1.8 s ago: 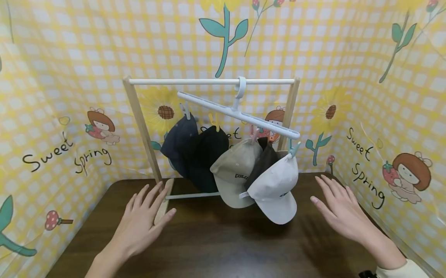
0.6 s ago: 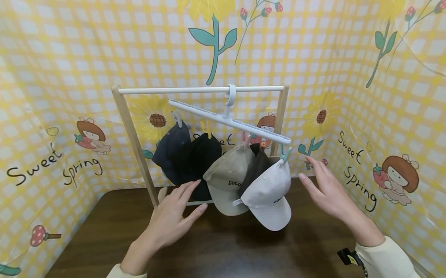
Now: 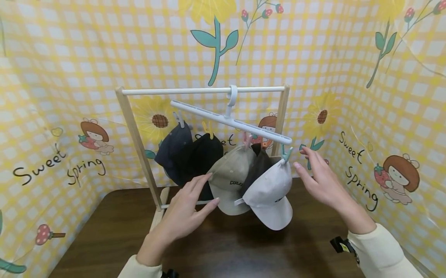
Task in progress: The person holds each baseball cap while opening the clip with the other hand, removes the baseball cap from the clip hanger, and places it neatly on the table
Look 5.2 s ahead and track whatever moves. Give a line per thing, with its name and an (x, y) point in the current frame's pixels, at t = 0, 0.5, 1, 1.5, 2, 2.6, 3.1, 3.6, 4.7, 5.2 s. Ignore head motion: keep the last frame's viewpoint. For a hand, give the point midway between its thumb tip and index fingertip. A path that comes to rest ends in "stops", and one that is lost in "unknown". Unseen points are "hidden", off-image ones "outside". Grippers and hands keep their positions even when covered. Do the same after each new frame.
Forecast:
left hand: (209, 186) (222, 188) (233, 190) (239, 192) (240, 192) (240, 193) (240, 195) (232, 205) (243, 208) (249, 211)
right hand: (289, 155) (285, 149) (281, 146) (279, 146) (278, 147) (276, 149) (276, 151) (274, 154) (274, 158) (275, 160)

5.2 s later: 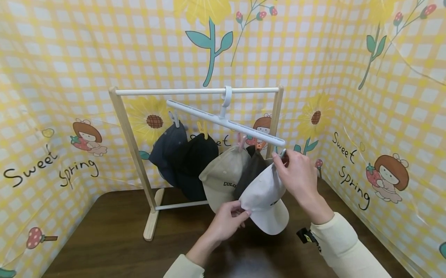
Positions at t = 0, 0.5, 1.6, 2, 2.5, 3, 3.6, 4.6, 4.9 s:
white baseball cap: (266, 198) (266, 199) (263, 199) (263, 199) (260, 199) (260, 200) (259, 206) (256, 230) (256, 235)
left hand: (244, 212) (245, 213) (242, 212) (242, 212) (240, 208) (239, 207) (235, 209) (225, 229) (223, 241)

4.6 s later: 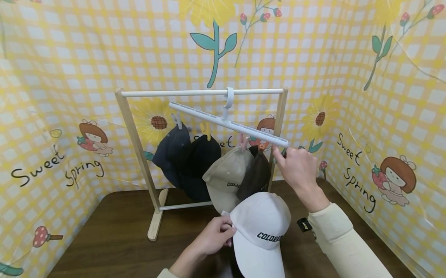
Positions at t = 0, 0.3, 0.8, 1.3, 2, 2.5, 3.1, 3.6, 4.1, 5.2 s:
white baseball cap: (260, 232) (260, 236) (262, 242) (266, 247) stops
brown baseball cap: (256, 176) (256, 176) (256, 176) (256, 176) (256, 176) (262, 182) (261, 183) (260, 185) (263, 187) (259, 191)
left hand: (229, 230) (227, 242) (227, 248) (232, 232) (235, 210) (241, 206) (241, 206) (236, 204) (235, 205) (238, 210)
right hand: (273, 157) (273, 157) (273, 157) (275, 157) (275, 157) (275, 158) (274, 158) (276, 158) (272, 159) (257, 150)

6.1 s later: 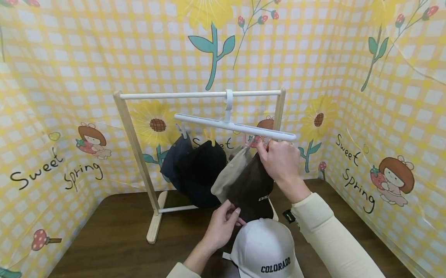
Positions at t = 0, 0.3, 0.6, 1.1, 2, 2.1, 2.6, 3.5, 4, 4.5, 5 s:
brown baseball cap: (252, 190) (246, 191) (237, 193) (224, 201) (204, 229) (200, 231) (197, 245) (205, 249) stops
beige baseball cap: (228, 176) (228, 176) (228, 176) (228, 176) (228, 176) (228, 176) (228, 176) (228, 176) (228, 176) (228, 176) (238, 188)
left hand: (233, 209) (225, 211) (216, 212) (196, 215) (171, 237) (166, 239) (162, 265) (197, 223) (209, 203) (220, 204) (227, 204)

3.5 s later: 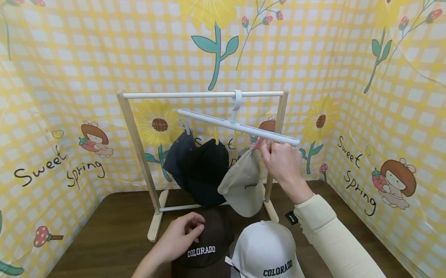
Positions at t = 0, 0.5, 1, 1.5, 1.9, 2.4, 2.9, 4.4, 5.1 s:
beige baseball cap: (242, 184) (242, 184) (242, 184) (242, 187) (240, 187) (242, 188) (243, 189) (245, 205) (243, 213)
left hand: (198, 223) (211, 202) (222, 204) (229, 204) (227, 208) (225, 207) (226, 208) (223, 225) (214, 229)
right hand: (261, 151) (260, 152) (260, 153) (259, 154) (259, 153) (261, 154) (248, 149) (246, 145) (246, 146)

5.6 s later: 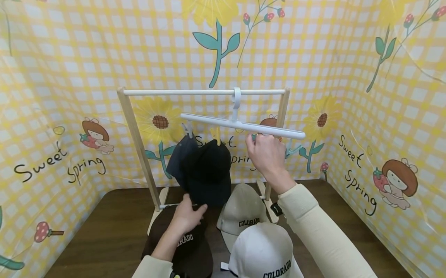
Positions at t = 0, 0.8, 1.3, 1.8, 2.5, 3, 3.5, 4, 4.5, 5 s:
black baseball cap: (210, 173) (206, 178) (207, 181) (203, 181) (204, 182) (205, 183) (206, 183) (205, 184) (203, 196) (200, 206)
left hand: (192, 199) (195, 200) (195, 204) (195, 206) (196, 206) (197, 206) (198, 206) (197, 207) (190, 214) (183, 219)
right hand: (247, 144) (249, 141) (250, 139) (250, 137) (249, 138) (232, 144) (213, 146) (212, 144) (208, 142) (206, 143)

